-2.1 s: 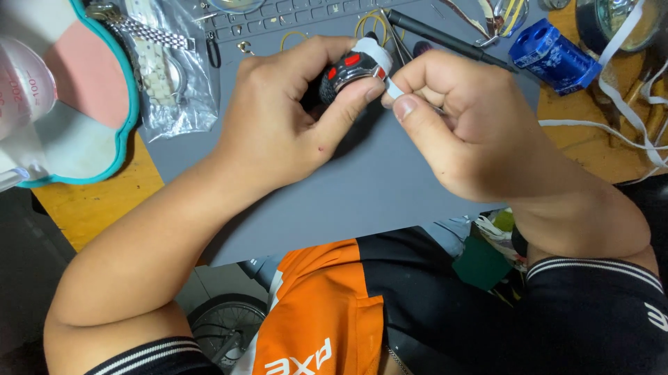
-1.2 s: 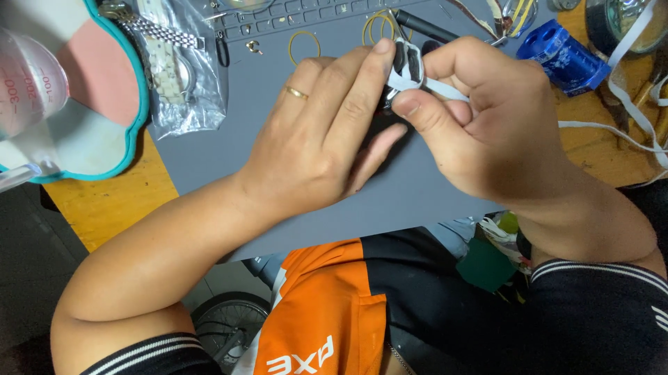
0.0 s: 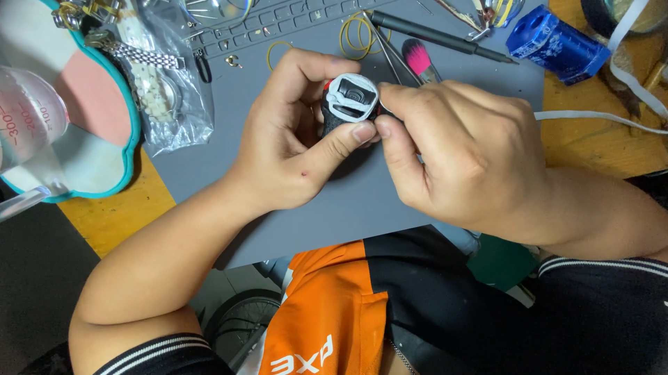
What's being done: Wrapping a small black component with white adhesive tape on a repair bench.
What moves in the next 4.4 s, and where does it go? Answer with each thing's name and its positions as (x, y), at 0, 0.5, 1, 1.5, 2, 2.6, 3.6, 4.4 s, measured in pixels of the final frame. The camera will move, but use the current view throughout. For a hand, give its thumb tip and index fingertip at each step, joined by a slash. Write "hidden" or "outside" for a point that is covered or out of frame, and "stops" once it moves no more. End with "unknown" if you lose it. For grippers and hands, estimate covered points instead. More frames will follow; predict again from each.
black watch with red buttons and cord-wrapped strap: (351, 102) (333, 118) (361, 129) (360, 109) (352, 92) (344, 89) (354, 123) (361, 107)
long white tape strip: (376, 104) (358, 113) (383, 122) (406, 100) (388, 78) (392, 102) (418, 119) (391, 96)
left hand: (371, 129)/(352, 79) (349, 142)/(323, 98) (341, 178)/(374, 41) (353, 148)/(349, 60) (359, 131)/(338, 57) (356, 126)/(324, 61) (341, 156)/(373, 87) (354, 141)/(376, 74)
right hand: (390, 111)/(384, 94) (330, 167)/(364, 86) (357, 156)/(363, 84) (384, 118)/(375, 80) (393, 103)/(392, 109) (382, 117)/(375, 107) (381, 144)/(402, 104) (402, 107)/(402, 101)

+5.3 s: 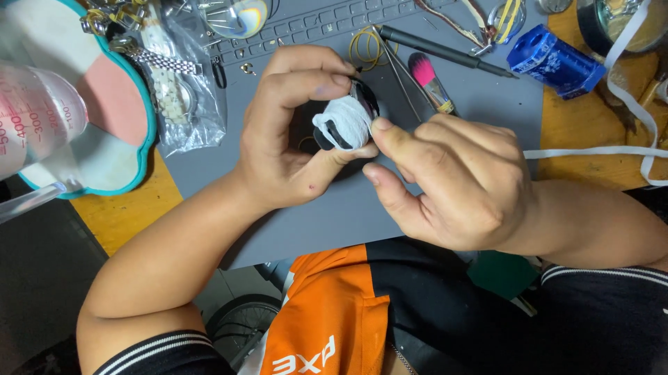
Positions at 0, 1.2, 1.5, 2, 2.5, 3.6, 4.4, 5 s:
black watch with red buttons and cord-wrapped strap: (347, 119) (337, 116) (340, 115) (362, 141) (363, 142) (370, 105) (362, 97) (353, 90)
long white tape strip: (360, 125) (353, 121) (354, 120) (388, 125) (389, 119) (392, 111) (359, 114) (343, 118)
left hand: (372, 143)/(336, 87) (368, 136)/(343, 87) (370, 137)/(345, 89) (346, 152)/(369, 110) (362, 152)/(379, 107) (355, 137)/(342, 55) (366, 131)/(331, 90) (377, 129)/(350, 49)
right hand: (370, 163)/(379, 124) (368, 134)/(372, 114) (378, 129)/(375, 111) (392, 137)/(400, 113) (396, 128)/(400, 107) (366, 150)/(390, 88) (398, 136)/(380, 103) (370, 127)/(353, 95)

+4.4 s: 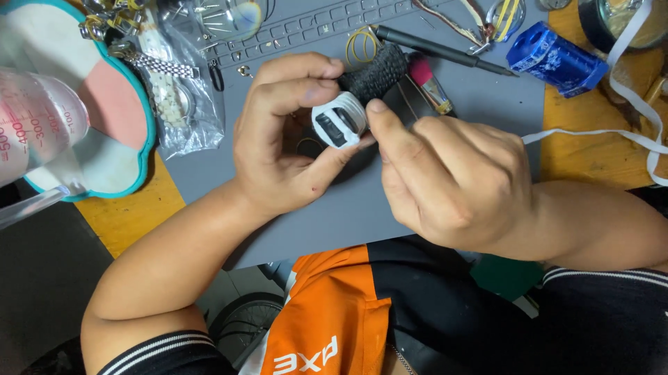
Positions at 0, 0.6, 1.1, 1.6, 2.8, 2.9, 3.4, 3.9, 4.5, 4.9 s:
black watch with red buttons and cord-wrapped strap: (357, 99) (349, 92) (364, 100) (310, 71) (320, 138) (321, 139) (336, 146) (343, 160) (346, 170) (355, 156)
long white tape strip: (355, 117) (339, 121) (379, 112) (365, 95) (345, 166) (344, 166) (393, 167) (380, 163) (378, 153) (378, 146)
left hand: (362, 133)/(325, 93) (374, 131)/(344, 50) (359, 179)/(349, 38) (315, 91)/(327, 52) (318, 133)/(341, 158) (321, 134)/(336, 160) (345, 147)/(327, 174) (354, 168)/(345, 184) (365, 199)/(340, 187) (366, 176)/(336, 152)
right hand: (394, 138)/(376, 105) (367, 129)/(349, 97) (374, 116)/(393, 81) (391, 106)/(378, 121) (353, 170)/(343, 180) (360, 164)/(342, 176) (365, 120)/(365, 153) (358, 160)/(359, 150) (357, 156)/(363, 155) (362, 147)/(360, 142)

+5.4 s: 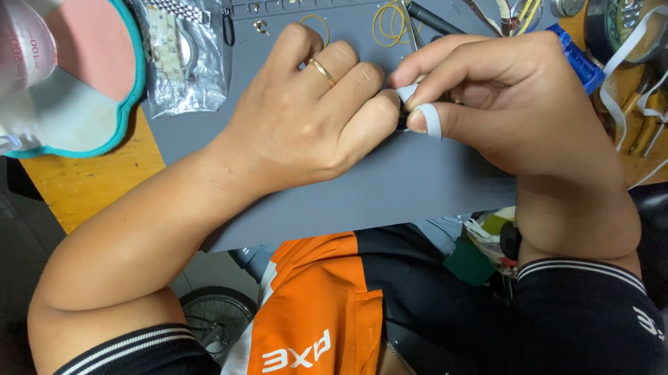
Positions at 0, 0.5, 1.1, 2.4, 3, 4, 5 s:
black watch with red buttons and cord-wrapped strap: (403, 109) (394, 55) (385, 67) (403, 95) (392, 88) (388, 87) (380, 53)
long white tape strip: (431, 120) (434, 112) (439, 109) (460, 79) (470, 87) (475, 89) (412, 115)
left hand: (384, 87)/(359, 112) (388, 109)/(407, 15) (396, 104)/(408, 48) (397, 126)/(425, 31) (411, 107)/(424, 65) (406, 118)/outside (400, 91)/(399, 27)
right hand: (411, 122)/(411, 105) (421, 87)/(434, 90) (415, 86)/(422, 85) (440, 68)/(436, 46) (447, 66)/(452, 65) (447, 77)/(445, 71) (408, 82)/(421, 85)

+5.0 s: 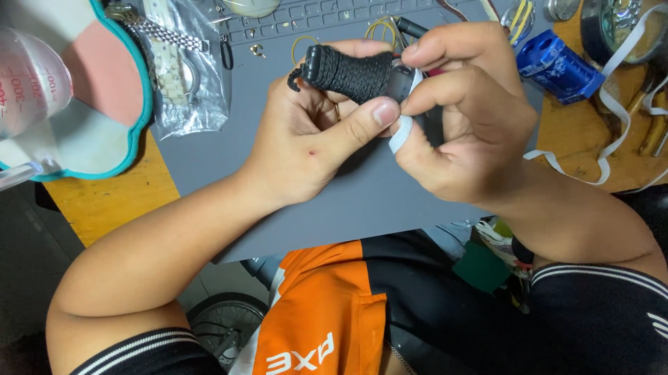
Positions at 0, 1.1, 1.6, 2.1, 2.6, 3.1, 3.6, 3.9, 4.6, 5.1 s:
black watch with red buttons and cord-wrapped strap: (367, 77) (358, 84) (349, 71) (373, 93) (370, 96) (376, 117) (388, 87) (393, 84) (407, 71) (401, 59)
long white tape strip: (401, 133) (408, 108) (423, 106) (415, 128) (406, 133) (411, 159) (410, 136) (391, 141) (441, 102) (410, 89)
left hand: (389, 112)/(386, 51) (399, 123)/(381, 60) (388, 104)/(372, 47) (395, 145)/(401, 93) (390, 149)/(400, 106) (377, 174)/(418, 130) (371, 127)/(393, 104) (366, 122)/outside (412, 134)/(398, 43) (390, 121)/(400, 45)
right hand: (396, 103)/(408, 105) (411, 94)/(413, 95) (395, 111)/(417, 76) (437, 110)/(446, 124) (437, 120)/(434, 128) (415, 139)/(427, 145) (410, 118)/(427, 117) (392, 128)/(410, 125) (380, 103)/(415, 91) (416, 69)/(428, 79)

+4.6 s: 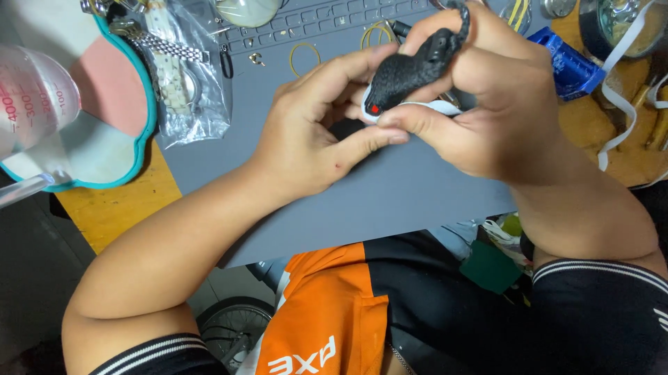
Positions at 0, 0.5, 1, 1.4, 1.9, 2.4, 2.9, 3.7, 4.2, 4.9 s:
black watch with red buttons and cord-wrapped strap: (399, 77) (392, 66) (380, 74) (376, 81) (379, 91) (400, 58) (389, 61) (386, 61) (379, 54) (363, 62)
long white tape strip: (433, 106) (403, 95) (399, 99) (401, 108) (399, 135) (394, 94) (392, 92) (391, 97) (390, 88) (378, 102)
left hand: (406, 138)/(389, 50) (383, 127)/(391, 52) (378, 124)/(370, 62) (360, 119)/(389, 79) (352, 134)/(353, 6) (399, 126)/(367, 30) (381, 103)/(364, 39) (389, 115)/(374, 39) (365, 99)/(379, 55) (361, 96)/(353, 70)
right hand: (374, 109)/(408, 96) (408, 75)/(420, 84) (403, 78)/(422, 90) (407, 92)/(419, 101) (410, 135)/(419, 127) (401, 83)/(413, 85) (397, 87)/(405, 93) (401, 97)/(403, 99) (398, 90)/(404, 93) (385, 103)/(393, 105)

